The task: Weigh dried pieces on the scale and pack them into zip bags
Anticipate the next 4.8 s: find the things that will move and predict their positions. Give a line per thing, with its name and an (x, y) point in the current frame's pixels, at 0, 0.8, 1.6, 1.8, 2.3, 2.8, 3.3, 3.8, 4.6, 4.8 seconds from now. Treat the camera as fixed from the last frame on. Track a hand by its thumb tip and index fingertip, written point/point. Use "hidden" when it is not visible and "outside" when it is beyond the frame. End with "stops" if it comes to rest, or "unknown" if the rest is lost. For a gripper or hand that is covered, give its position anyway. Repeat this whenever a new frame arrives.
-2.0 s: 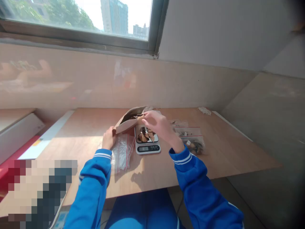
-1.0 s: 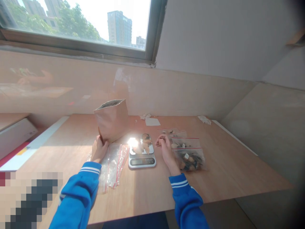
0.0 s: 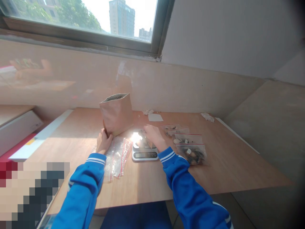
clear zip bag with red seal: hidden hidden hidden hidden hidden hidden (116, 154) (115, 154) (124, 146) (124, 142)
left hand: (111, 134)/(108, 131) (112, 134)/(109, 131) (112, 134)/(109, 131) (112, 134)/(109, 130) (112, 134)/(109, 131) (108, 133)/(103, 129) (110, 144)/(109, 145) (115, 158)/(115, 164) (131, 162)/(130, 166) (133, 165)/(132, 165)
right hand: (145, 132)/(145, 133) (161, 138)/(164, 139) (144, 136)/(141, 132) (147, 146)/(144, 140) (148, 143)/(146, 137) (149, 144)/(146, 137) (165, 151)/(161, 146) (154, 158)/(149, 154) (132, 160)/(128, 161) (131, 156)/(127, 156)

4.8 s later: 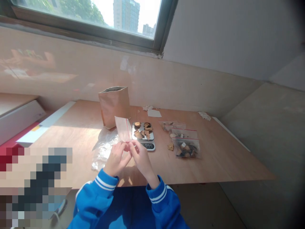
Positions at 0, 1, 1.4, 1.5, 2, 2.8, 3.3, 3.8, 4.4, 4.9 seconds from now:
tan dried slice: (138, 135) (138, 135) (138, 135) (138, 135) (138, 135) (140, 136) (131, 124) hidden hidden hidden
left hand: (131, 151)/(130, 152) (120, 124)/(117, 133) (123, 131)/(121, 138) stops
right hand: (130, 143)/(126, 143) (147, 134)/(144, 131) (150, 140)/(146, 135) (150, 139)/(147, 135) (142, 128)/(139, 125) (142, 132)/(142, 132) (133, 126)/(132, 129) (137, 125)/(136, 119) (129, 119)/(129, 115) (146, 128)/(145, 124)

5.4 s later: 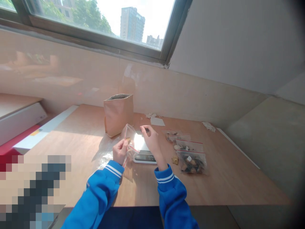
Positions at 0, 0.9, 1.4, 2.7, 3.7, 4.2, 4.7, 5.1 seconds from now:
clear zip bag with red seal: (129, 144) (126, 142) (140, 148) (146, 162) (145, 163) (147, 164) (147, 166) (146, 168)
left hand: (127, 141)/(125, 150) (121, 137)/(122, 146) (131, 144)/(134, 147) (132, 149)/(132, 149) (137, 152)/(136, 152) (138, 153)/(136, 153) (140, 155)/(138, 154) (145, 160)/(143, 159)
right hand: (143, 128)/(141, 129) (136, 129)/(133, 127) (149, 143)/(141, 143) (165, 154)/(159, 155) (159, 154)/(157, 155) (159, 156)/(157, 155) (155, 158)/(154, 156) (150, 161)/(148, 160)

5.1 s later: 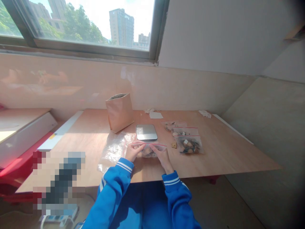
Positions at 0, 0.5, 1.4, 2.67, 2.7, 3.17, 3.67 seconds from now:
brown paper pouch: (120, 113) (120, 113) (120, 113) (119, 112) (119, 112) (124, 117) (128, 123)
clear zip bag with red seal: (148, 151) (148, 150) (151, 150) (194, 149) (194, 148) (195, 145) (195, 145)
small yellowish dried piece: (174, 145) (174, 145) (174, 145) (174, 145) (174, 145) (170, 139) (166, 134)
left hand: (146, 145)/(145, 145) (147, 146)/(147, 145) (140, 138)/(146, 146) (121, 128)/(114, 124) (121, 128)/(114, 124) (119, 129)/(115, 124) (117, 130)/(117, 125)
right hand: (151, 145)/(150, 146) (149, 145)/(148, 144) (165, 139)/(158, 144) (187, 145)/(191, 139) (186, 144)/(190, 139) (173, 147)/(170, 144) (164, 136)/(163, 136)

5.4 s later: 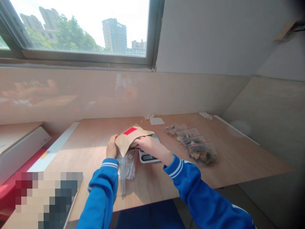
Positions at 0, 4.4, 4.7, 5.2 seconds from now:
brown paper pouch: (131, 137) hidden (129, 130) (129, 129)
handful of dried pieces: hidden (145, 138) (150, 142) (149, 141)
right hand: (135, 144)/(127, 141) (148, 134)/(139, 134) (156, 141)/(148, 139) (153, 142)/(148, 141)

